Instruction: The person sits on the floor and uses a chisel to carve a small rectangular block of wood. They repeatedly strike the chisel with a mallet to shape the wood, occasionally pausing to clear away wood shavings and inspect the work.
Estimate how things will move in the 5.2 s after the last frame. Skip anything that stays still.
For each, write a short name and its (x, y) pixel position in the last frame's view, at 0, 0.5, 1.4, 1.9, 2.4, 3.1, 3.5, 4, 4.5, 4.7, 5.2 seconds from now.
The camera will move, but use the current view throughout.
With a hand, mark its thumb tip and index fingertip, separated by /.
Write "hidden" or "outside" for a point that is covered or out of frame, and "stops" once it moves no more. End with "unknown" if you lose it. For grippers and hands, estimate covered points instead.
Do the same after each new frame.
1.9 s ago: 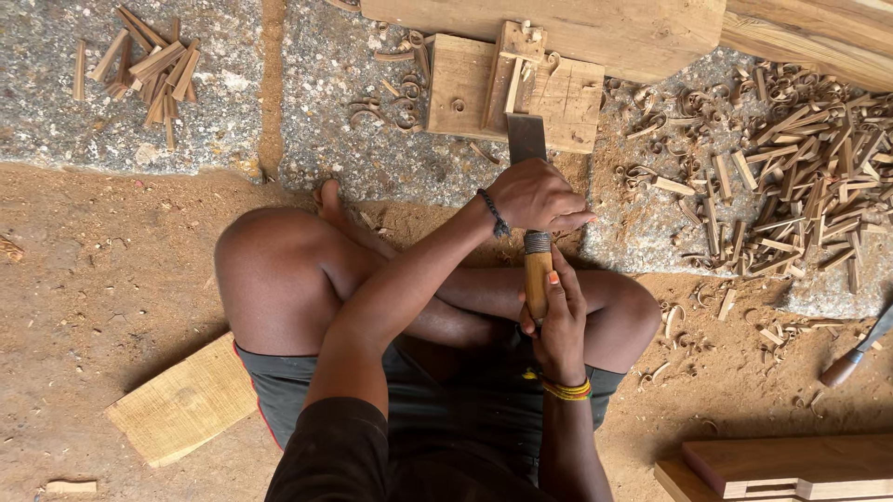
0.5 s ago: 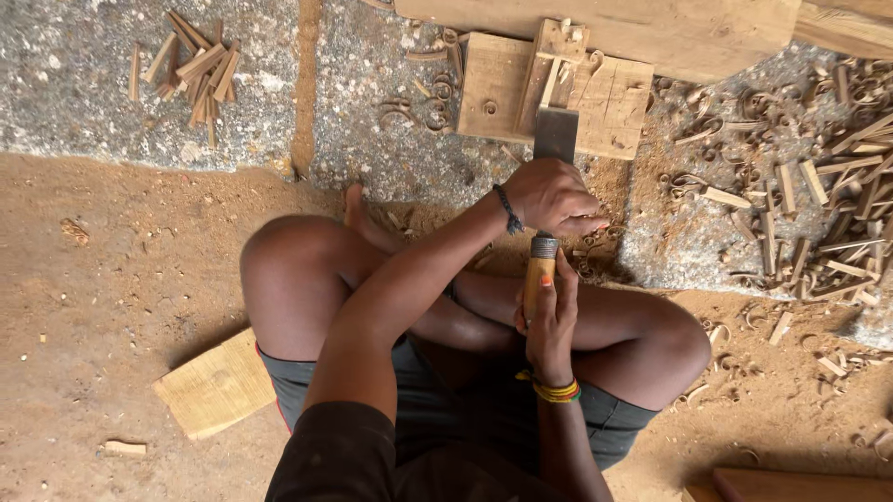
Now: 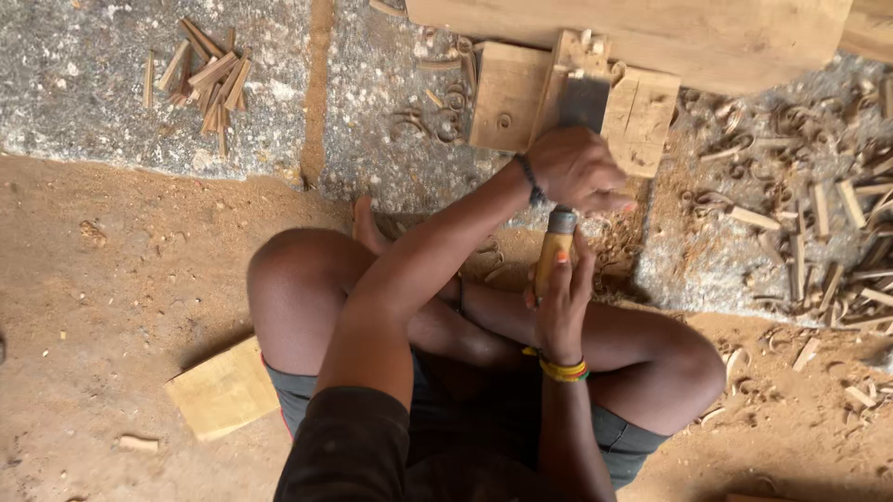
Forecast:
wide chisel with wooden handle: (567, 198) (564, 212) (576, 266) (570, 252) (563, 241) (566, 198) (559, 197) (604, 213) (605, 230) stops
left hand: (623, 213)/(585, 195) (626, 227)/(598, 206) (637, 274)/(599, 260) (632, 254)/(589, 244) (621, 240)/(582, 233) (624, 210)/(578, 196) (620, 213)/(580, 192) (601, 178)/(603, 159) (566, 146)/(561, 105) (564, 149)/(561, 99) (562, 144)/(566, 105)
right hand: (566, 258)/(573, 228) (571, 271)/(572, 239) (589, 329)/(588, 295) (575, 318)/(576, 285) (564, 297)/(569, 268) (565, 262)/(571, 236) (559, 254)/(565, 226) (600, 271)/(597, 244) (591, 276)/(604, 255) stops

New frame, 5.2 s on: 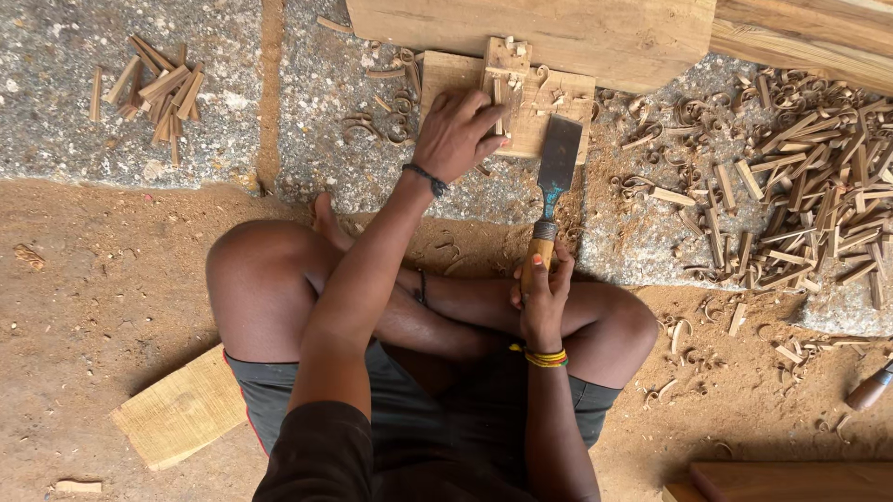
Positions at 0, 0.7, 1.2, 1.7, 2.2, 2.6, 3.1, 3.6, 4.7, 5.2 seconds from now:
wide chisel with wooden handle: (548, 213) (541, 241) (530, 240) (525, 231) (523, 230) (519, 221) (531, 219) (546, 221) (560, 251) (550, 249)
left hand: (504, 142)/(504, 107) (514, 147)/(504, 70) (581, 252)/(545, 231) (578, 238)/(537, 225) (580, 221)/(547, 219) (577, 210)/(538, 209) (595, 205)/(553, 198) (598, 192)/(587, 178) (491, 84)/(501, 88) (531, 136)/(513, 91)
right hand: (540, 256)/(551, 238) (543, 290)/(550, 267) (547, 291)/(538, 267) (542, 288)/(533, 268) (530, 277)/(529, 259) (526, 268)/(524, 255) (533, 251)/(536, 242) (557, 273)/(553, 252) (571, 296)/(563, 289) (558, 294)/(555, 285)

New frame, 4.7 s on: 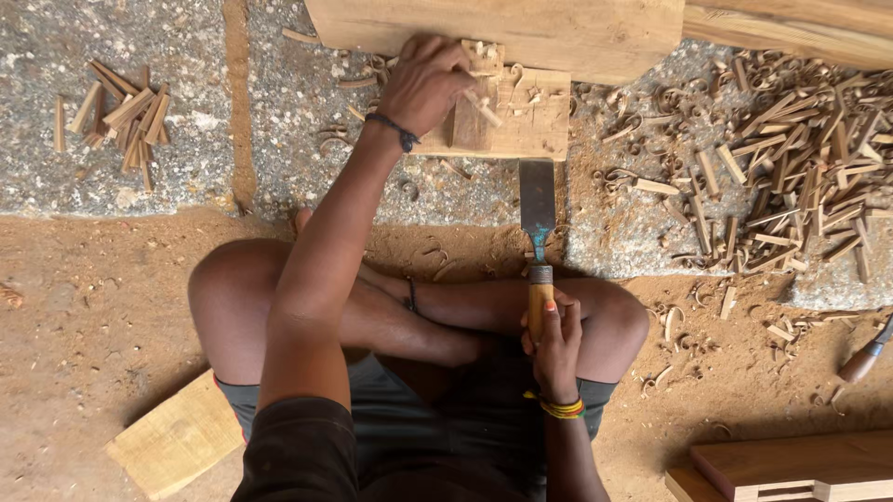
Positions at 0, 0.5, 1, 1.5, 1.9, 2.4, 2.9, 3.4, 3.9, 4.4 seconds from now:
wide chisel with wooden handle: (540, 257) (531, 255) (537, 254) (536, 257) (550, 257) (510, 245) (506, 237) (497, 229) (501, 203) (499, 197)
left hand: (463, 91)/(473, 94) (505, 143)/(484, 98) (484, 137)/(488, 124) (464, 120)/(486, 110) (542, 193)/(538, 109) (572, 227)/(538, 225) (560, 216)/(525, 214) (555, 218)/(518, 210) (561, 188)/(521, 180) (561, 181)/(528, 172)
right hand: (553, 302)/(546, 295) (541, 300)/(537, 291) (545, 301)/(541, 293) (544, 301)/(540, 296) (558, 307)/(553, 300) (525, 297)/(516, 288) (518, 287)/(511, 283) (494, 279)/(495, 275) (497, 247)/(498, 247) (505, 241)/(501, 240)

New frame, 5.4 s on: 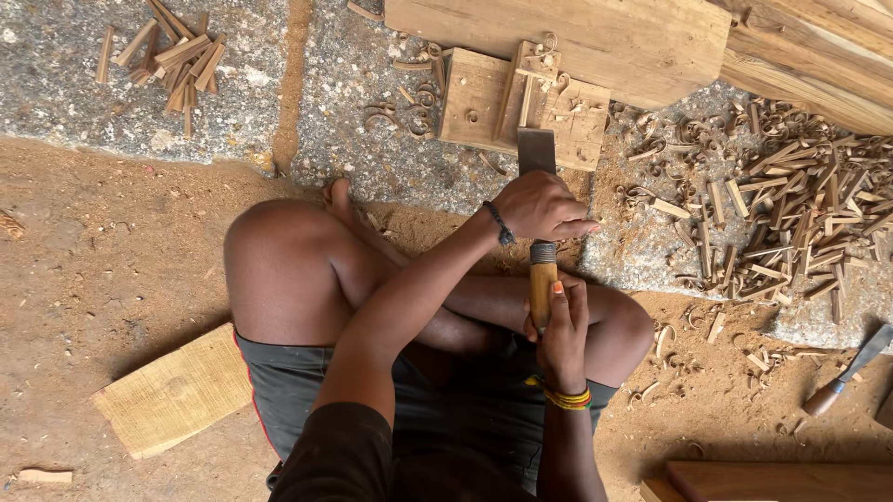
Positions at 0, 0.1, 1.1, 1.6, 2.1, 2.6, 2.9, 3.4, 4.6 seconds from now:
wide chisel with wooden handle: (541, 234) (540, 229) (528, 218) (530, 190) (547, 221) (546, 237) (537, 228) (543, 227) (537, 222)
left hand: (592, 229)/(571, 222) (592, 224)/(571, 217) (582, 207)/(547, 208) (583, 185)/(547, 181) (602, 219)/(573, 209) (597, 238)/(567, 232) (588, 222)/(565, 217) (595, 221)/(566, 215) (592, 211)/(555, 209)
right hand: (559, 282)/(547, 280) (558, 279)/(546, 277) (537, 259)/(529, 264) (533, 231)/(525, 235) (552, 265)/(538, 268) (559, 287)/(548, 290) (552, 276)/(541, 278) (558, 276)/(547, 276) (543, 271)/(535, 275)

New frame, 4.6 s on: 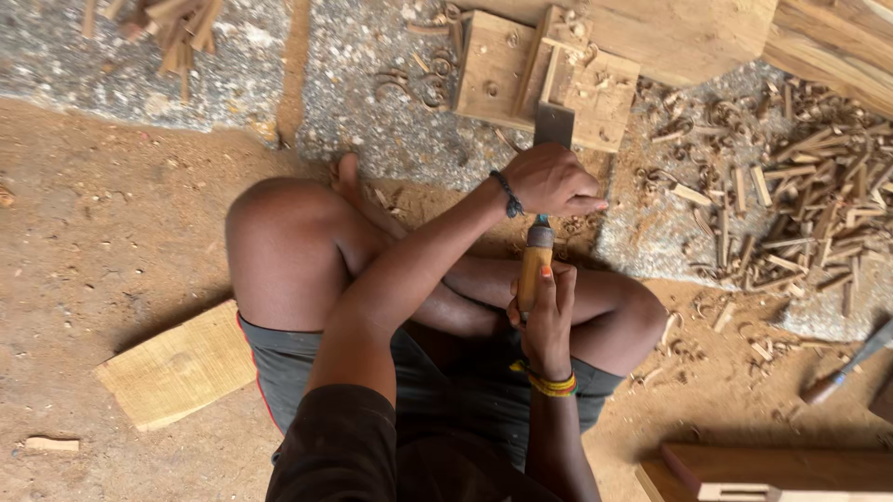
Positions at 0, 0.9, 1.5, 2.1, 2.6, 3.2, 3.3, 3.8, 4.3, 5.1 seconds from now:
wide chisel with wooden handle: (543, 215) (538, 203) (537, 174) (555, 192) (568, 231) (565, 232) (565, 232) (561, 228) (542, 221) (540, 221)
left hand: (600, 204)/(562, 200) (595, 189)/(559, 188) (595, 168)/(559, 167) (604, 194)/(592, 181) (537, 114)/(537, 81) (528, 123)/(531, 99) (528, 122)/(534, 93) (595, 205)/(617, 139) (591, 228)/(550, 214) (587, 223)/(549, 214)
right hand: (548, 267)/(539, 270) (543, 248)/(535, 257) (538, 222)/(528, 228) (562, 243)/(549, 249) (561, 275)/(557, 276) (560, 276)/(557, 276) (562, 277)/(558, 276) (566, 275)/(557, 275) (560, 269)/(546, 274) (558, 269)/(544, 272)

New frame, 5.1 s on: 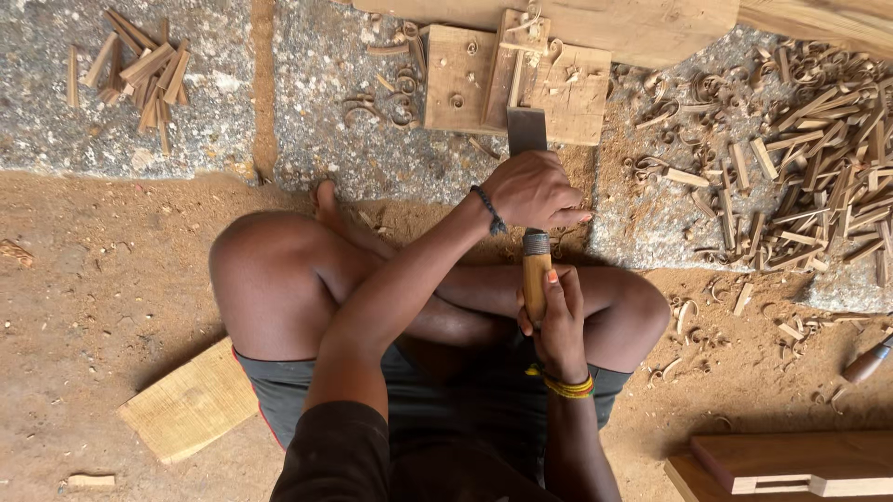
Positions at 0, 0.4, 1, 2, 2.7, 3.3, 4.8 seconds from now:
wide chisel with wooden handle: (534, 222) (535, 223) (535, 223) (532, 209) (520, 198) (521, 163) (522, 191)
left hand: (587, 220)/(546, 212) (587, 221)/(547, 214) (588, 214)/(548, 210) (578, 190)/(541, 194) (570, 181)/(531, 180) (574, 156)/(537, 155) (574, 177)/(538, 174)
right hand: (553, 271)/(540, 275) (554, 273)/(542, 279) (552, 268)/(542, 273) (551, 247)/(543, 256) (529, 238)/(518, 245) (531, 212)/(520, 215) (531, 232)/(519, 241)

